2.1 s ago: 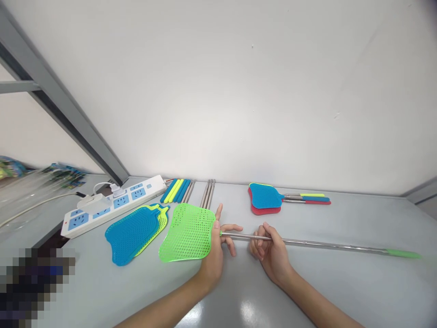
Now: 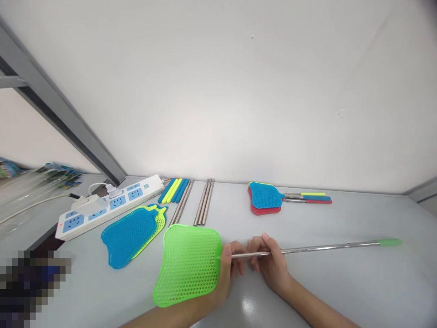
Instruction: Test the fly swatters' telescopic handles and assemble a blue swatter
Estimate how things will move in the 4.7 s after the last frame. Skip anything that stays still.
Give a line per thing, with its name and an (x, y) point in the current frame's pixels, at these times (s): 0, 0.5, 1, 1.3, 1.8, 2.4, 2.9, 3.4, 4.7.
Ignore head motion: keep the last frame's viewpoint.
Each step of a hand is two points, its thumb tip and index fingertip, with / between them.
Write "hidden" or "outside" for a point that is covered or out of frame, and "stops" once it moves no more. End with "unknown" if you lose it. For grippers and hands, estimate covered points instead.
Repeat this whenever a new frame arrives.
green telescopic fly swatter: (198, 262) (197, 253) (197, 246) (204, 231) (206, 228) (203, 239) (203, 242) (203, 241) (202, 250)
right hand: (265, 233)/(257, 263) (260, 229)/(260, 256) (261, 225)/(256, 250) (263, 219)/(256, 244) (264, 218)/(258, 242) (263, 224)/(261, 247) (264, 225)/(262, 248) (263, 226)/(262, 247) (255, 233)/(260, 266)

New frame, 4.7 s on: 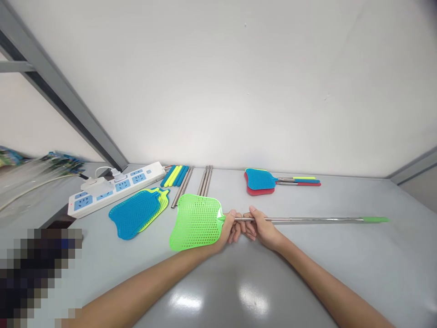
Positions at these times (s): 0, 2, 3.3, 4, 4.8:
green telescopic fly swatter: (202, 221) (201, 221) (192, 206) (200, 207) (201, 210)
left hand: (235, 211)/(243, 232) (233, 212)/(239, 236) (210, 199)/(221, 211) (221, 201)/(227, 219) (224, 203)/(234, 218)
right hand: (249, 207)/(253, 233) (246, 208)/(251, 233) (248, 204)/(260, 225) (248, 205)/(254, 231) (247, 205)/(253, 231)

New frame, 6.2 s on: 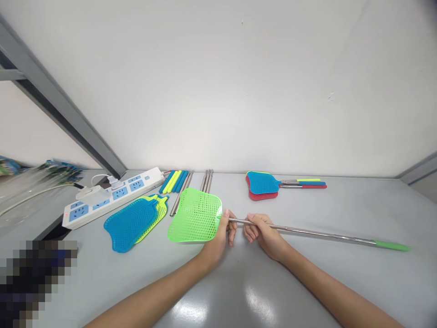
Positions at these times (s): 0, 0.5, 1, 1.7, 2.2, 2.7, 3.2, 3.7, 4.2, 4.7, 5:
green telescopic fly swatter: (201, 216) (202, 217) (202, 217) (199, 223) (183, 225) (175, 232) (181, 232) (180, 233) (186, 241) (190, 229) (191, 221)
left hand: (228, 210)/(237, 228) (231, 213)/(238, 232) (234, 213)/(238, 231) (237, 217)/(241, 235) (227, 212)/(231, 231) (210, 210)/(224, 229) (223, 216)/(231, 236) (224, 215)/(229, 237) (232, 218)/(236, 243) (232, 212)/(238, 234) (227, 208)/(235, 229)
right hand: (248, 214)/(258, 235) (249, 215)/(261, 236) (250, 215)/(260, 237) (249, 217)/(258, 246) (251, 212)/(264, 232) (266, 205)/(275, 227) (268, 204)/(274, 225) (263, 204)/(270, 226) (260, 208)/(267, 232) (260, 205)/(268, 227) (261, 207)/(269, 226)

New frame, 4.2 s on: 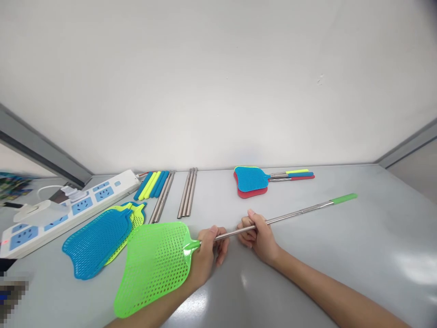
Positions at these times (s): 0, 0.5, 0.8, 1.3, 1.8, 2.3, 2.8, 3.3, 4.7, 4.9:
green telescopic fly swatter: (164, 261) (168, 245) (169, 236) (168, 241) (168, 245) (168, 245) (171, 250) (173, 247) (172, 249) (169, 256)
left hand: (218, 225)/(224, 252) (218, 218)/(226, 242) (213, 214)/(222, 238) (211, 217)/(220, 241) (215, 220)/(225, 242) (215, 219)/(225, 242) (220, 222)/(226, 248) (220, 223)/(223, 248) (218, 222)/(226, 249) (220, 224)/(229, 251)
right hand: (248, 211)/(257, 235) (249, 207)/(258, 230) (249, 209)/(259, 230) (255, 207)/(265, 230) (252, 206)/(262, 230) (251, 206)/(262, 228) (255, 206)/(262, 227) (255, 207)/(262, 227) (255, 207)/(261, 226) (259, 210)/(263, 234)

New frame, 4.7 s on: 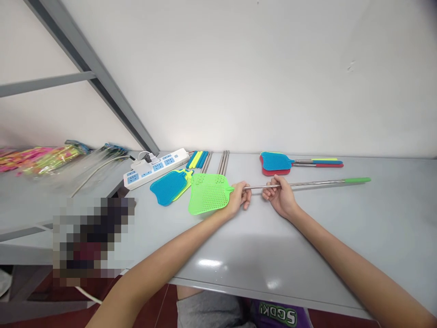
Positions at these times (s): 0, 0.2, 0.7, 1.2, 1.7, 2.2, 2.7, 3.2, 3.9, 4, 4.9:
green telescopic fly swatter: (213, 193) (212, 195) (210, 196) (211, 198) (210, 197) (204, 192) (203, 190) (209, 173) (215, 171) (215, 171) (216, 174)
left hand: (245, 182)/(250, 200) (247, 182)/(252, 201) (247, 184)/(253, 203) (249, 187)/(255, 207) (248, 187)/(255, 207) (257, 189)/(259, 208) (249, 183)/(255, 201) (223, 174)/(234, 180) (229, 172)/(233, 181) (230, 171)/(233, 181) (232, 174)/(240, 187)
right hand: (275, 175)/(279, 189) (278, 176)/(280, 193) (274, 179)/(276, 199) (274, 181)/(273, 204) (272, 182)/(267, 206) (260, 186)/(259, 207) (272, 178)/(276, 197) (275, 177)/(279, 193) (278, 178)/(282, 194) stops

